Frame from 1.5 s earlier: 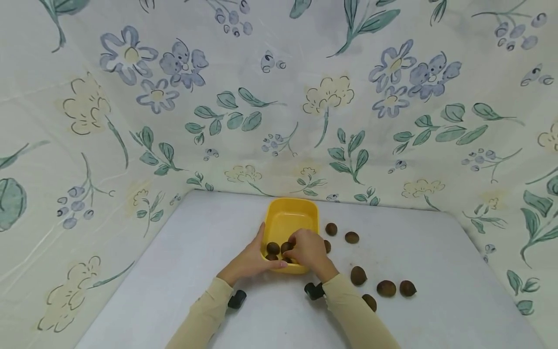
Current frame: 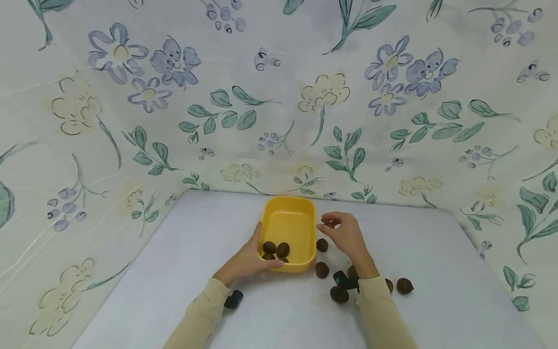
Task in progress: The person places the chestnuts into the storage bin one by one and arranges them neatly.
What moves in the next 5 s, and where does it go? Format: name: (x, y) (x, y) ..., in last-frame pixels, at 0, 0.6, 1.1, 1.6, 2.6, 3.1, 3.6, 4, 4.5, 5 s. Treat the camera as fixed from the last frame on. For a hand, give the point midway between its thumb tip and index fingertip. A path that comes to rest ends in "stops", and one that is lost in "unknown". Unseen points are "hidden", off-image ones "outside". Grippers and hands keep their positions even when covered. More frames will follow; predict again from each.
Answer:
brown chestnut: (323, 245) (323, 245) (322, 245) (322, 244) (322, 240) (322, 230) (311, 231) (305, 240) (302, 246) (298, 248)
right hand: (305, 221) (309, 234) (307, 242) (307, 243) (307, 240) (306, 229) (297, 231) (291, 240) (288, 247) (285, 249)

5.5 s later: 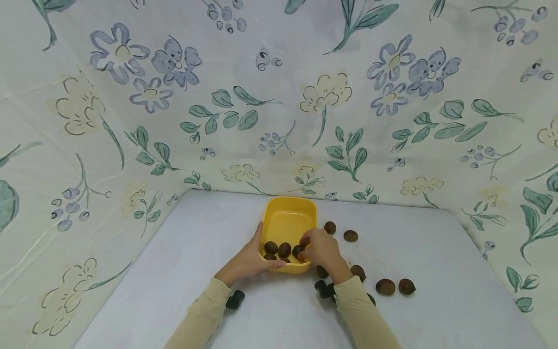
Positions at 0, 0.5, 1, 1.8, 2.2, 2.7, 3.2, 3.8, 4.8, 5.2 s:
brown chestnut: (357, 272) (357, 272) (357, 272) (357, 272) (357, 272) (357, 272) (356, 272) (351, 267) (316, 243) (305, 246)
right hand: (286, 250) (285, 248) (317, 218) (348, 221) (347, 234) (340, 261) (338, 273) (334, 267) (304, 244) (291, 247)

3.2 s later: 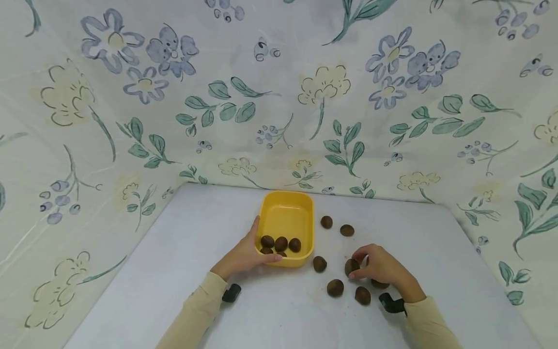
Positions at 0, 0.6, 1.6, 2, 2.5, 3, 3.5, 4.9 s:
brown chestnut: (352, 267) (348, 261) (314, 237) (302, 240) (299, 246) (296, 247) (294, 251) (295, 253)
right hand: (335, 267) (331, 261) (301, 238) (288, 241) (280, 249) (280, 251) (281, 253) (331, 209)

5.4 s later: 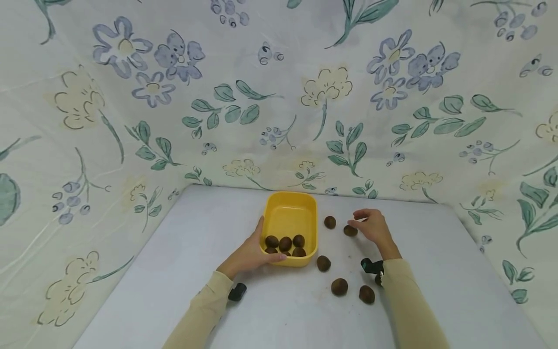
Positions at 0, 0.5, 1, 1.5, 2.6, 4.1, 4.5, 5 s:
brown chestnut: (350, 230) (350, 229) (348, 228) (333, 221) (302, 205) (277, 216) (278, 222) (281, 228)
right hand: (336, 218) (335, 229) (334, 228) (320, 219) (288, 206) (264, 214) (265, 221) (269, 226)

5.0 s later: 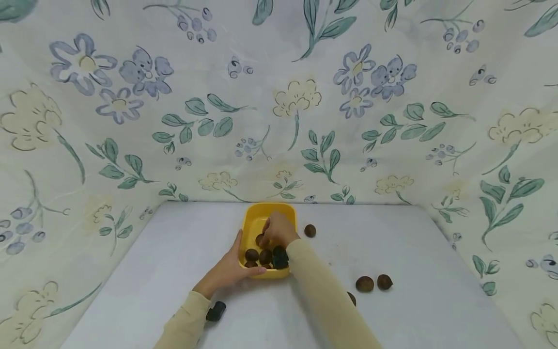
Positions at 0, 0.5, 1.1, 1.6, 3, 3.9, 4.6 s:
right hand: (248, 238) (249, 236) (259, 204) (284, 205) (296, 229) (297, 226) (291, 221)

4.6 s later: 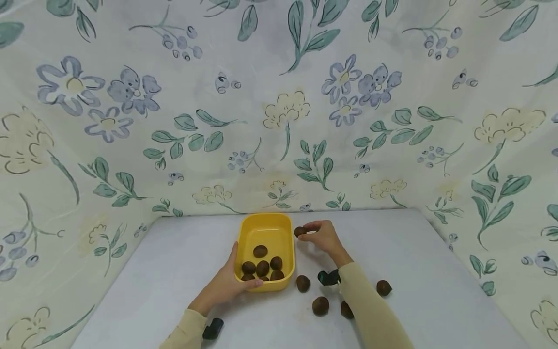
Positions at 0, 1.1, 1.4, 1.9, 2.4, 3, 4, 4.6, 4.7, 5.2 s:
brown chestnut: (300, 232) (286, 231) (280, 234) (278, 240) (275, 245) (276, 249) stops
right hand: (286, 231) (273, 230) (267, 234) (263, 240) (262, 246) (262, 249) (260, 242) (277, 226) (284, 226) (315, 233)

